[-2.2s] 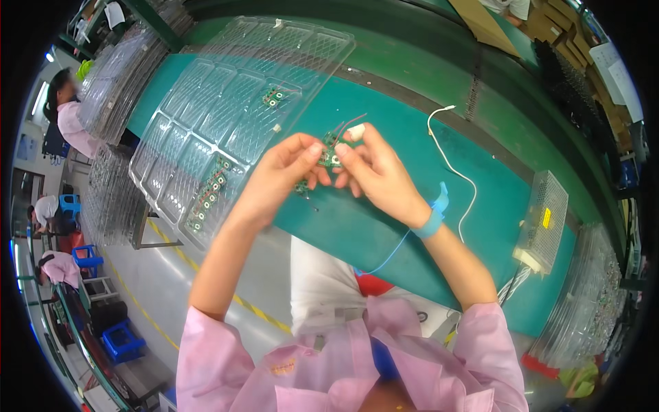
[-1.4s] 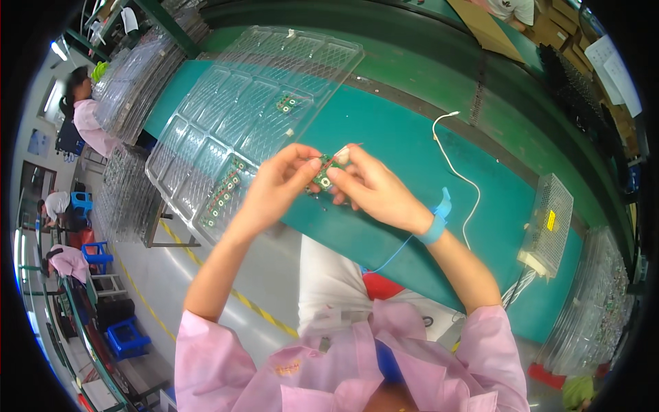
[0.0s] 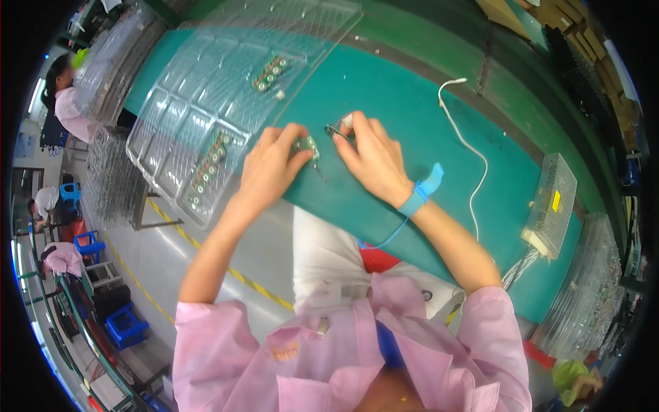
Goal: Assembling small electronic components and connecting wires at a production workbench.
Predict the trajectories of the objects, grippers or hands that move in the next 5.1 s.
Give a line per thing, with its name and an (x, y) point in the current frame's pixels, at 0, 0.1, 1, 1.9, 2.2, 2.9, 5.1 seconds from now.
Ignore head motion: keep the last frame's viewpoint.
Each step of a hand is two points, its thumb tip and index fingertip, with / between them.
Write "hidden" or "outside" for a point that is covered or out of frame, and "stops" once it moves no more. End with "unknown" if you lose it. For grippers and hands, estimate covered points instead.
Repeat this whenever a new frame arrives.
small green wired circuit board: (304, 144) (304, 149) (325, 143) (322, 162) (245, 105) stops
small green wired circuit board: (333, 131) (338, 126) (331, 132) (327, 149) (251, 94) stops
small green wired circuit board: (314, 158) (314, 158) (314, 158) (314, 158) (314, 158) (314, 158) (179, 122)
left hand: (302, 155)/(301, 140) (307, 155)/(303, 140) (320, 134)/(322, 130) (319, 148)/(319, 143) (241, 92)/(241, 94) (257, 111)/(248, 100) (180, 119)/(180, 131)
right hand: (342, 142)/(350, 130) (343, 134)/(347, 130) (335, 140)/(336, 133) (331, 156)/(330, 152) (343, 137)/(340, 136) (348, 138)/(344, 136) (350, 138)/(345, 140)

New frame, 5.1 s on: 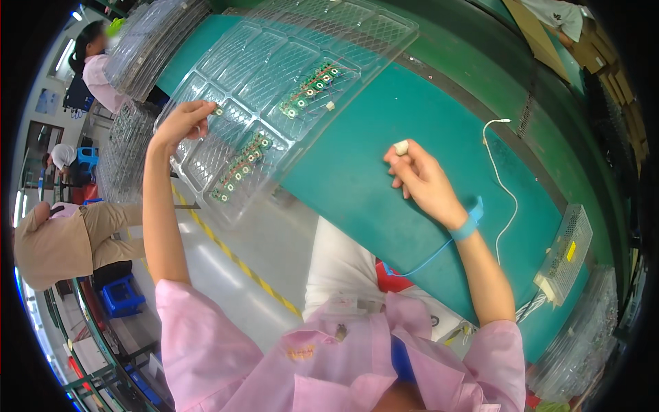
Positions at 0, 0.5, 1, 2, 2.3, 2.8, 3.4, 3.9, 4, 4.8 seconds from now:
small green wired circuit board: (216, 111) (235, 114) stops
left hand: (217, 107)/(215, 120) (227, 108)/(219, 108) (231, 127)/(224, 134) (240, 117)/(233, 111) (225, 116)/(222, 112) (341, 257)/(344, 251) (383, 276)/(388, 273) (414, 236)/(415, 229) stops
right hand: (394, 161)/(389, 161) (393, 162)/(388, 162) (393, 162)/(388, 161) (392, 162)/(387, 161) (392, 161)/(390, 162) (392, 161)/(389, 161) (525, 301)/(530, 291) (588, 372)/(587, 370) (599, 349)/(595, 353) (574, 379)/(563, 388)

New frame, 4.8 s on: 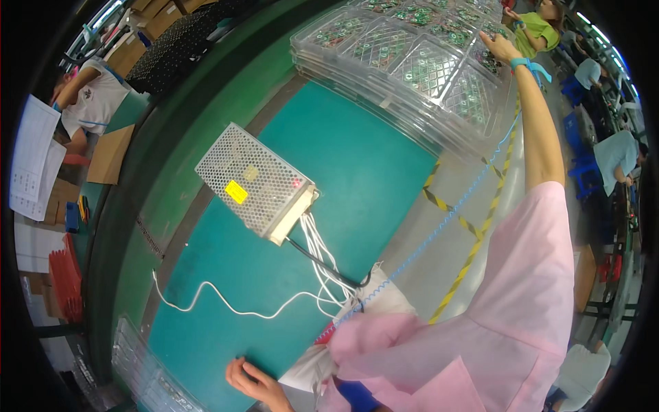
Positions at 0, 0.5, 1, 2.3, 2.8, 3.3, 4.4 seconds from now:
small green wired circuit board: hidden hidden hidden hidden (196, 344) (208, 342) (229, 357)
right hand: (482, 35)/(495, 47) (483, 34)/(496, 45) (477, 45)/(487, 57) (348, 6)/(355, 40) (165, 349)/(176, 350) (166, 340)/(171, 337) (160, 347)/(168, 341)

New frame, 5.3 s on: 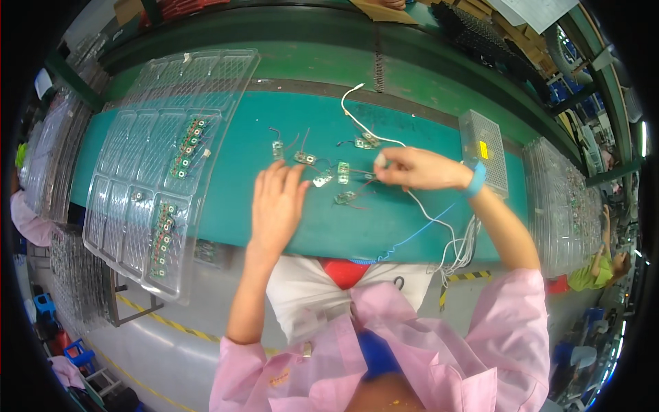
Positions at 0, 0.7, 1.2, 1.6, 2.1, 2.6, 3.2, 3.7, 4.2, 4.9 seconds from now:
white power cable: (410, 193) (410, 193) (411, 167) (338, 259) (350, 285) (353, 276) (358, 286) (354, 286) (356, 288) (348, 300)
small green wired circuit board: (345, 197) (345, 197) (345, 197) (345, 197) (344, 197) (373, 186) (362, 250) (358, 259) (341, 246) (368, 264)
small green wired circuit board: (371, 138) (354, 118) (320, 126) stops
left hand: (303, 182)/(302, 165) (311, 198)/(312, 182) (319, 208)/(321, 195) (301, 215)/(327, 221) (301, 241)/(319, 248) (316, 239)/(334, 251) (337, 252)/(342, 270) (336, 259)/(341, 272) (320, 251)/(329, 266) (322, 259)/(332, 269)
right hand: (388, 178)/(383, 171) (376, 126)/(377, 121) (404, 131)/(402, 130) (366, 278)/(368, 266) (349, 196)/(347, 183) (381, 184)/(369, 186) (367, 244)/(354, 245) (359, 250)/(352, 256) (355, 212)/(349, 226) (403, 246)/(401, 266)

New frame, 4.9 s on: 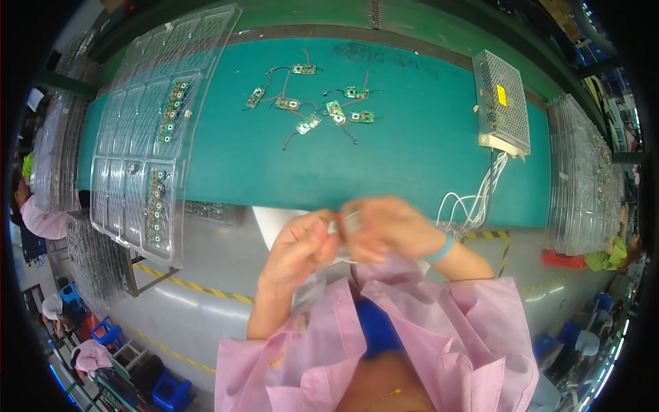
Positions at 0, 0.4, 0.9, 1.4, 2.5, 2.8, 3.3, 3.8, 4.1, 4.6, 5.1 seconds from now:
white power cable: (342, 259) (344, 224) (338, 222) (343, 224) (344, 231) (344, 232) (348, 219) (365, 215) (375, 212) (340, 216) (355, 218)
small green wired circuit board: (350, 221) (406, 114) (414, 106) stops
small green wired circuit board: (361, 116) (361, 116) (364, 122) (357, 160) (348, 180) (343, 178) (338, 175) (341, 188) (428, 132) hidden hidden
small green wired circuit board: (356, 92) (356, 92) (356, 92) (356, 92) (356, 92) (356, 92) (356, 92) (356, 92) (356, 92) (356, 92) (371, 71)
left hand: (303, 213)/(316, 225) (290, 188)/(306, 196) (289, 177)/(306, 182) (321, 186)/(335, 183) (334, 198)/(341, 194) (330, 195)/(333, 188) (318, 182)/(328, 189) (322, 193)/(330, 203) (272, 185)/(284, 199) (278, 165)/(289, 183) (291, 171)/(301, 188)
right hand: (387, 201)/(385, 227) (414, 118)/(421, 109) (368, 131)/(371, 119) (362, 156)/(354, 158) (358, 172)/(345, 173) (347, 172)/(337, 183) (366, 148)/(347, 167) (354, 169)/(367, 215) (456, 117)/(445, 143) (363, 114)/(370, 107) (381, 77)/(385, 72)

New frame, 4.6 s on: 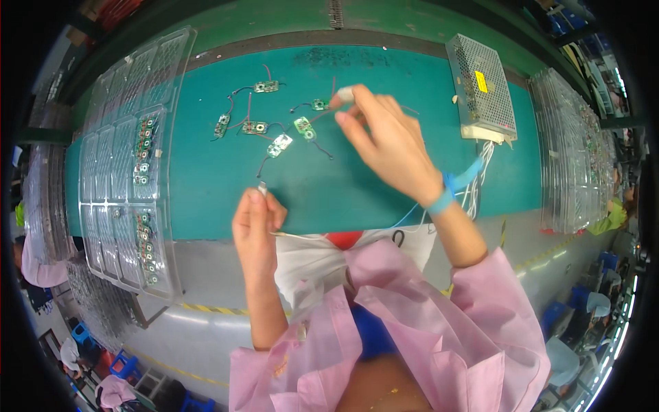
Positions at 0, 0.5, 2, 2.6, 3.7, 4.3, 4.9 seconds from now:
white power cable: (329, 235) (345, 235) (341, 246) (336, 248) (338, 243) (349, 246) (358, 248)
small green wired circuit board: (322, 104) (344, 73) (329, 174) (328, 180) (329, 179) (321, 178) (327, 201)
left hand: (258, 191)/(272, 207) (273, 195)/(285, 210) (317, 194)/(326, 193) (316, 196)/(324, 192) (317, 200)/(322, 193) (311, 192)/(321, 190) (308, 206)/(324, 217)
right hand: (340, 125)/(347, 115) (355, 78)/(360, 72) (341, 164)/(319, 168) (338, 173)/(315, 178) (339, 171)/(320, 174) (335, 167)/(306, 176) (341, 183)/(348, 229)

